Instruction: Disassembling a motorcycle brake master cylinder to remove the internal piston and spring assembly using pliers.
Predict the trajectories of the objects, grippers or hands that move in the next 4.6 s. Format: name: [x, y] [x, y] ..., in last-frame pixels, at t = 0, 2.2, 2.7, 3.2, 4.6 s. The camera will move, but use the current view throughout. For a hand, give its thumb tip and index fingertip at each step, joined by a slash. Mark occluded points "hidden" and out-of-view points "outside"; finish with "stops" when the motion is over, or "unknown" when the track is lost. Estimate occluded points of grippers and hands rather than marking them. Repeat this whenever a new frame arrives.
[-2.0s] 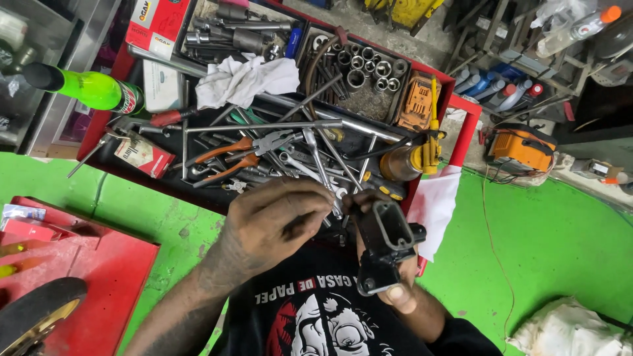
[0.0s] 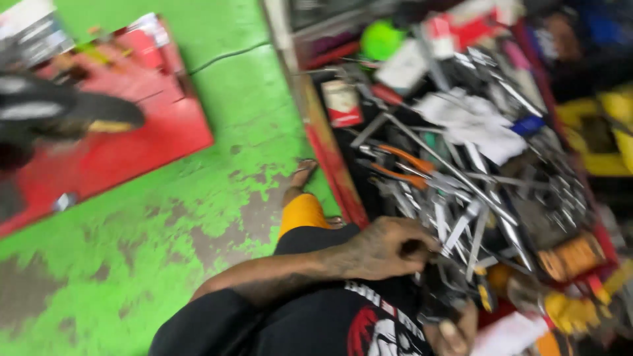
black brake master cylinder: hidden [389, 342] outside outside outside
orange-handled pliers: [420, 175] hidden hidden outside outside

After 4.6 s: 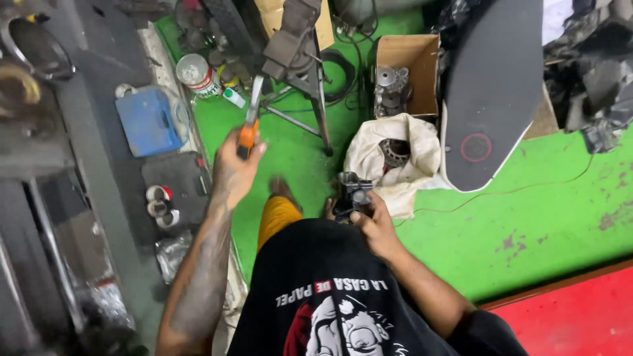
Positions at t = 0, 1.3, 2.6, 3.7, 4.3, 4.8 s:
black brake master cylinder: [352, 197] [318, 117] [334, 118] [343, 116] [341, 129] [340, 127]
orange-handled pliers: [250, 124] [253, 61] [244, 60] stops
left hand: [263, 148]/[254, 138] [231, 75]/[243, 45] [226, 68]/[234, 50] [232, 73]/[233, 50] [232, 73]/[233, 49] [228, 76]/[229, 54]
right hand: [352, 214]/[349, 198] [305, 127]/[318, 110] [321, 124]/[330, 117] [328, 121]/[336, 115] [328, 137]/[335, 131] [326, 133]/[333, 128]

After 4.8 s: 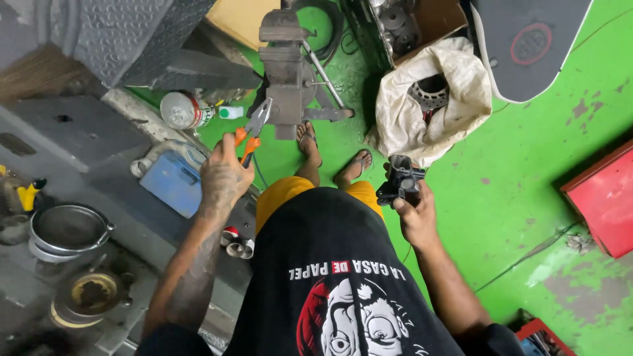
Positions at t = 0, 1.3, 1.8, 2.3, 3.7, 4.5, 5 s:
black brake master cylinder: [401, 181] [409, 181] [412, 184] [412, 180] [409, 177] [431, 252] outside
orange-handled pliers: [251, 132] [254, 137] [255, 131] [259, 130] [224, 88] [304, 132] outside
left hand: [247, 163]/[235, 141] [251, 166]/[241, 148] [249, 162]/[239, 143] [249, 161]/[243, 140] [262, 113]/[234, 99] [336, 163]/[333, 148] outside
right hand: [390, 199]/[391, 182] [398, 200]/[400, 177] [401, 200]/[404, 179] [403, 200]/[406, 177] [397, 195]/[400, 169] [417, 276]/[419, 234] outside

